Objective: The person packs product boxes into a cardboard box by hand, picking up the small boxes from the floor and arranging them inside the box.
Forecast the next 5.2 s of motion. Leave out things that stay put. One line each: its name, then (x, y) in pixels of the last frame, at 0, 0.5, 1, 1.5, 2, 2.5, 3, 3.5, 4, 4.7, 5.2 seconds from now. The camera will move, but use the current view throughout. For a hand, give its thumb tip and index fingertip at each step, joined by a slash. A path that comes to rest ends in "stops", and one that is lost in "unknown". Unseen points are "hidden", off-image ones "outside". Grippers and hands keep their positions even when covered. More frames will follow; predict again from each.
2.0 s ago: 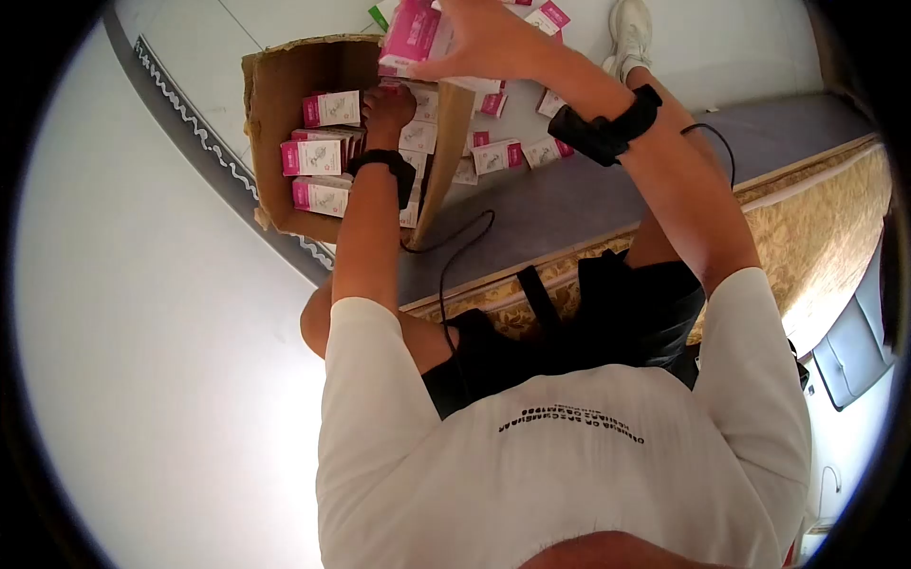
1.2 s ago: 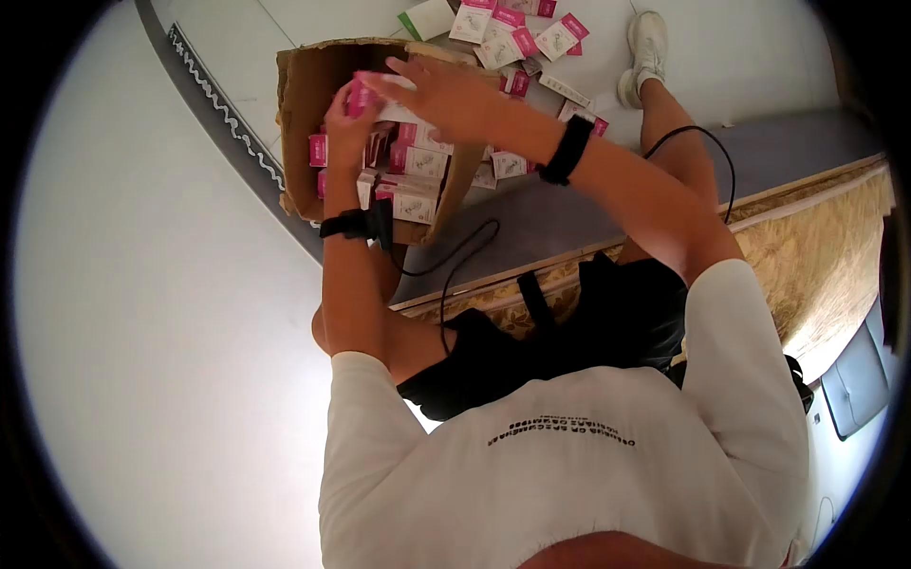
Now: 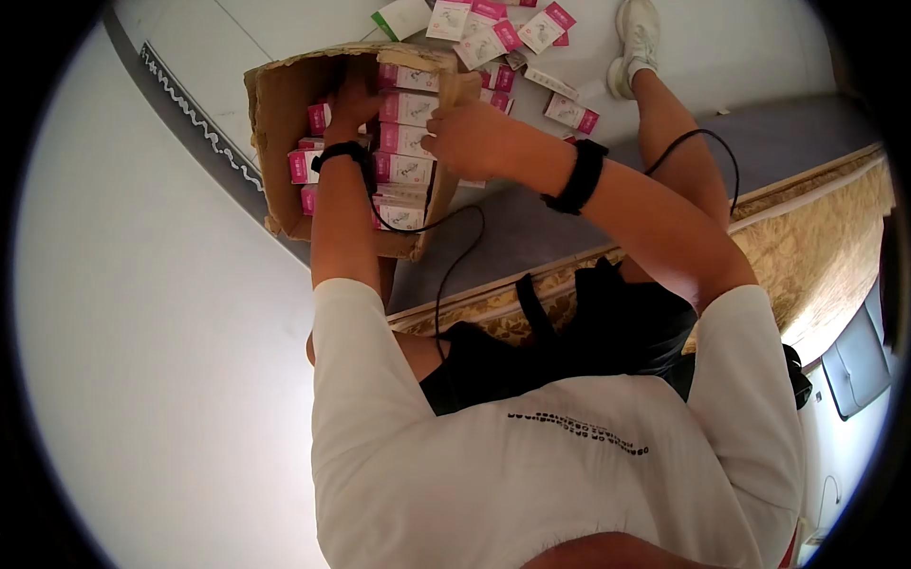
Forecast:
open brown cardboard box: (359, 148) (361, 145) (341, 139) (354, 136) stops
bunch of three pink and white product boxes: hidden (443, 14) (443, 16) (436, 14) (489, 37) (481, 48) (472, 29) (471, 25) outside (229, 303) (218, 295)
left hand: (391, 86)/(380, 68) (371, 113)/(355, 100) (447, 145)/(420, 107) (435, 173)/(427, 131) (447, 180)/(434, 132) (449, 183)/(435, 135) (444, 176)/(433, 133) (437, 177)/(427, 139) (390, 127)/(386, 112) (312, 286)/(318, 142) (282, 261)/(302, 157)
right hand: (453, 155)/(439, 145) outside (430, 4)/outside (426, 9)/outside (497, 34)/(519, 36) (473, 27)/(536, 38) (456, 22)/outside (457, 11)/(482, 9) outside (226, 210)/(212, 177) (165, 187)/(177, 145)

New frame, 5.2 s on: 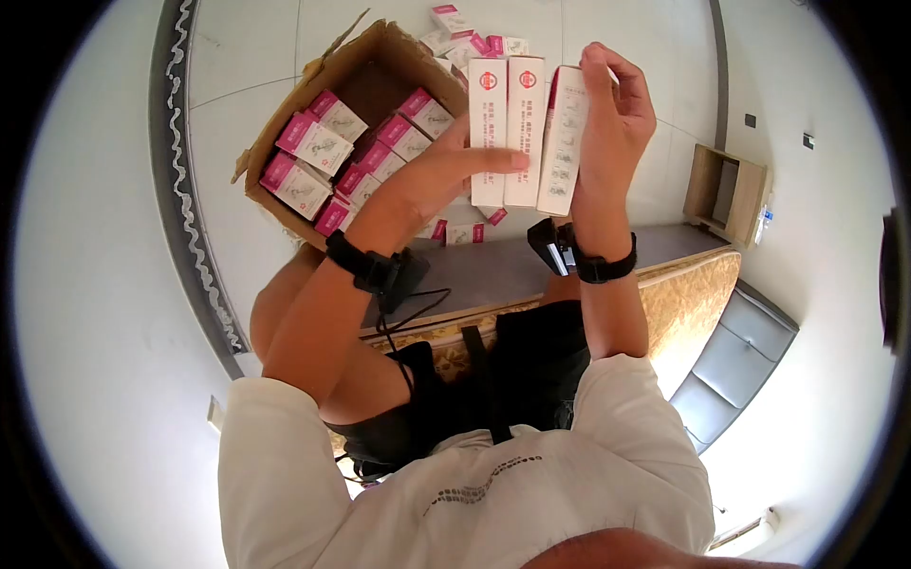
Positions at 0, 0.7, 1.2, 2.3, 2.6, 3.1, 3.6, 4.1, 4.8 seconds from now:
bunch of three pink and white product boxes: (525, 134) (522, 125) (488, 131) (502, 150) (468, 143) (434, 143) (421, 183) (437, 108) (430, 101)
left hand: (527, 163)/(523, 117) (509, 148)/(527, 107) (483, 143)/(512, 130) (518, 212)/(532, 146) (488, 215)/(503, 173) (452, 202)/(466, 153) (445, 227)/(435, 218) (424, 147)/(402, 117) (421, 139)/(400, 91)
right hand: (590, 60)/(590, 55) (631, 84)/(595, 65) (560, 88)/(542, 45) (490, 160)/(497, 77) (460, 171)/(459, 110) (431, 166)/(415, 102) (409, 190)/(390, 139) (423, 97)/(420, 60) (483, 95)/(455, 70)

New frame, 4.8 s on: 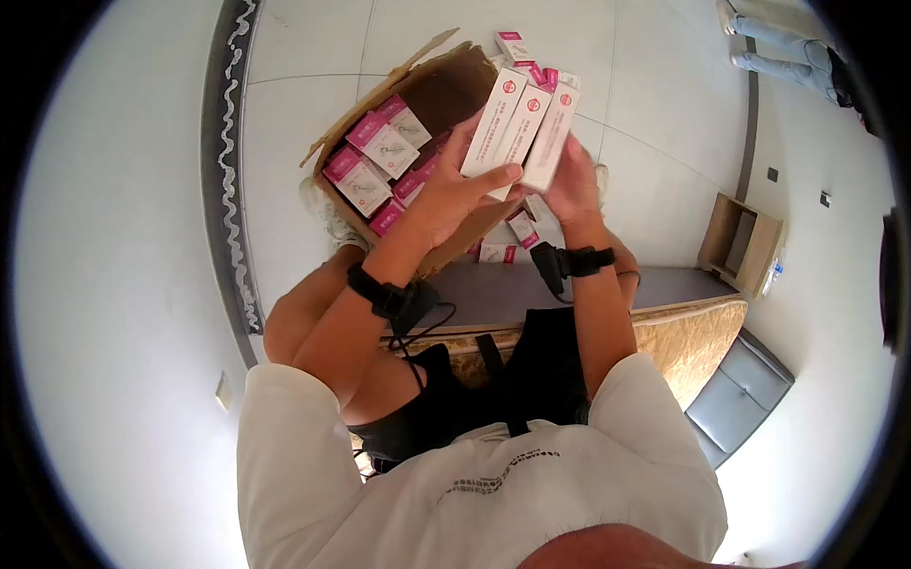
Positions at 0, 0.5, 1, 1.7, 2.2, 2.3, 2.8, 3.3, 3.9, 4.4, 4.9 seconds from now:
open brown cardboard box: (424, 156) (424, 156) (424, 156) (424, 156) (424, 156) (424, 156) (424, 156) (424, 156) (424, 140) (419, 139) (412, 135)
bunch of three pink and white product boxes: (521, 134) (522, 138) (514, 148) (520, 157) (517, 176) (518, 177) (506, 171) (438, 92) (434, 94) (425, 98) (430, 118)
left hand: (518, 168)/(496, 119) (508, 201)/(488, 112) (491, 191)/(483, 131) (476, 193)/(487, 142) (490, 222)/(483, 173) (495, 225)/(488, 170) (493, 240)/(491, 182) (379, 105)/(368, 82) (340, 134)/(322, 120) (371, 140)/(348, 130) (377, 136)/(350, 125)
right hand: (568, 139)/(540, 108) (534, 136)/(543, 103) (511, 134)/(503, 118) (520, 128)/(517, 114) (508, 150)/(508, 126) (506, 152)/(499, 125) (521, 152)/(510, 118) (426, 100)/(439, 68) (417, 93)/(435, 72) (403, 97)/(422, 80) (407, 100)/(417, 82)

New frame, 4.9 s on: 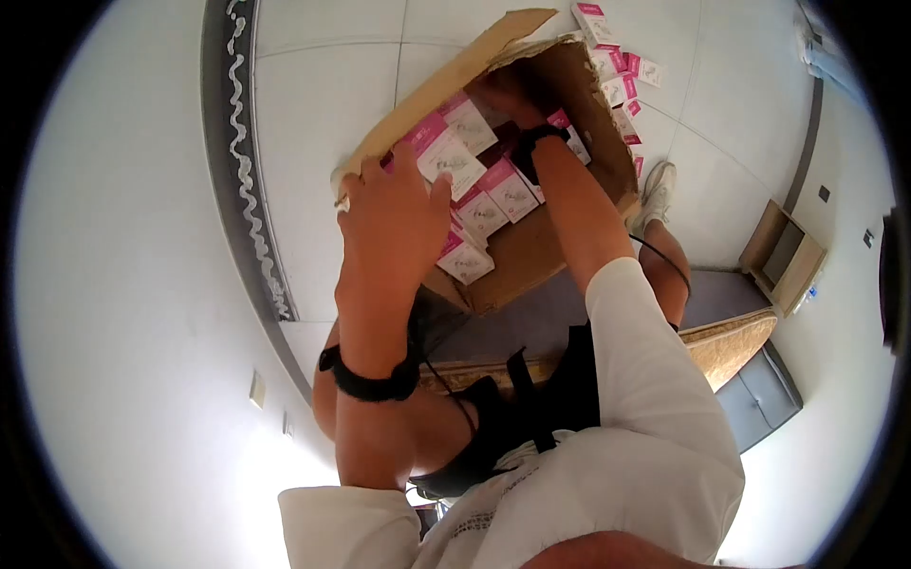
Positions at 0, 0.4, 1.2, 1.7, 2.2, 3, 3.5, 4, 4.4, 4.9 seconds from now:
open brown cardboard box: (487, 168) (491, 167) (511, 161) (514, 162) (524, 162) (510, 167) (499, 178) (484, 176) (473, 182) (473, 183)
bunch of three pink and white product boxes: (491, 102) (492, 105) (501, 106) (485, 96) (493, 97) (486, 93) (470, 115) stops
pink and white product box: (447, 154) (447, 154) (447, 154) (447, 154) (447, 154) (447, 154) (447, 154) (447, 154) (430, 157) (493, 130)
left hand: (441, 180)/(399, 154) (446, 179)/(404, 154) (457, 179)/(426, 157) (452, 186)/(418, 156) (465, 182)/(423, 153) (469, 184)/(426, 153) (503, 234)/(465, 201) (544, 264)/(523, 235) (535, 277)/(508, 279) (535, 272)/(513, 266)
right hand: (464, 81)/(475, 57) (471, 74)/(480, 58) (471, 86)/(474, 69) (487, 111)/(479, 103) (505, 107)/(505, 103) (447, 94)/(453, 61) (443, 106)/(437, 88) (444, 110)/(458, 100) (415, 182)/(445, 121) (468, 149)/(489, 114)

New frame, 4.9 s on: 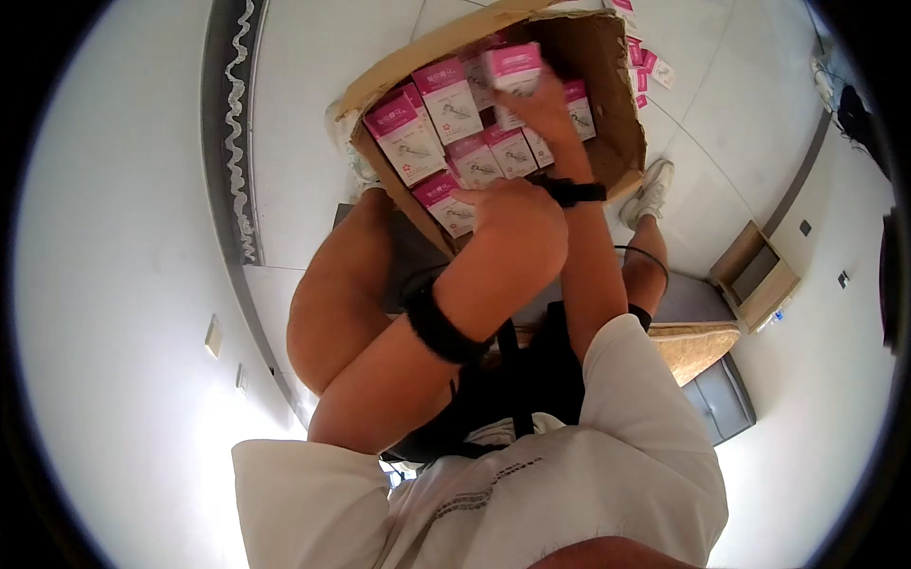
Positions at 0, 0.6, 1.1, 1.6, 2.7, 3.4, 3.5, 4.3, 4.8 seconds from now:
open brown cardboard box: (491, 125) (500, 121) (495, 129) (504, 122) (568, 192) (574, 166) (575, 164) (612, 177) (619, 169)
pink and white product box: (515, 83) (491, 66) (503, 59) stops
pair of pink and white product boxes: hidden hidden hidden hidden hidden (606, 204) (606, 204) (596, 184) (621, 177)
left hand: (542, 224)/(517, 217) (551, 226)/(524, 208) (582, 213)/(557, 217) (581, 211)/(550, 217) (559, 217)/(542, 187) (575, 195)/(589, 175) (575, 194)/(591, 173) (589, 214)/(612, 183) (603, 200)/(599, 185)
right hand: (487, 95)/(513, 68) (492, 58)/(501, 27) (394, 147)/(413, 105) (393, 142)/(417, 104) (662, 188)/(642, 147) (588, 196)/(588, 194) (574, 190)/(576, 190) (527, 182)/(552, 166) (559, 150)/(581, 131)

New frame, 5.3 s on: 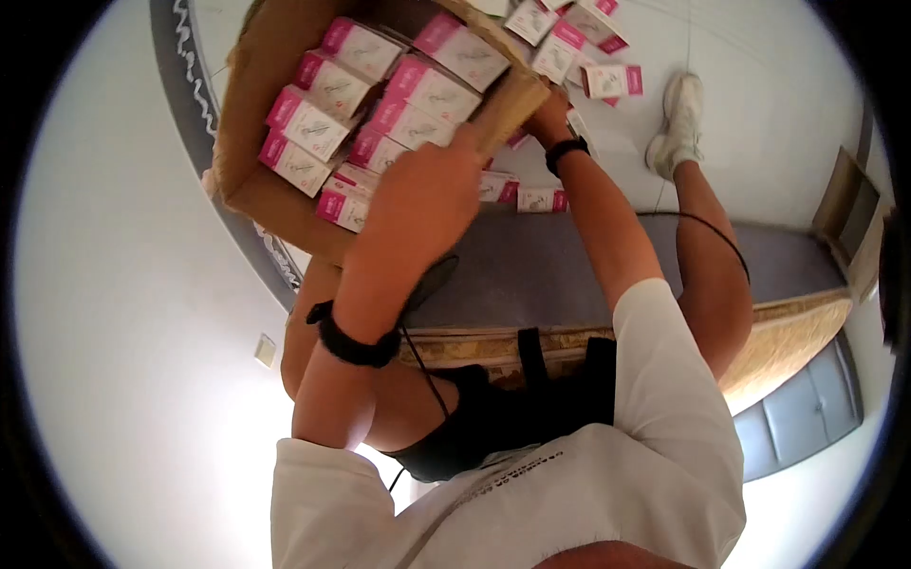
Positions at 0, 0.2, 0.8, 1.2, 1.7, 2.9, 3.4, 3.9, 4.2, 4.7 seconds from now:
pair of pink and white product boxes: hidden hidden hidden (611, 127) (794, 404) hidden (856, 187) (120, 440) (134, 310) (257, 118)
left hand: (470, 158)/(457, 135) (458, 188)/(459, 161) (346, 148)/(336, 105) (334, 158)/(318, 103) (370, 124)/(318, 77) (396, 47)/outside (516, 38)/(496, 34) (479, 77)/(388, 29) (312, 165)/(230, 134) (171, 192)/(145, 177)
right hand: (518, 99)/(522, 65) (517, 99)/(522, 67) (518, 119)/(536, 73) (556, 105)/(594, 57) (670, 157)/(688, 53) (493, 18)/outside (500, 34)/outside (427, 58)/outside (278, 137)/(280, 76) (313, 70)/(322, 15)

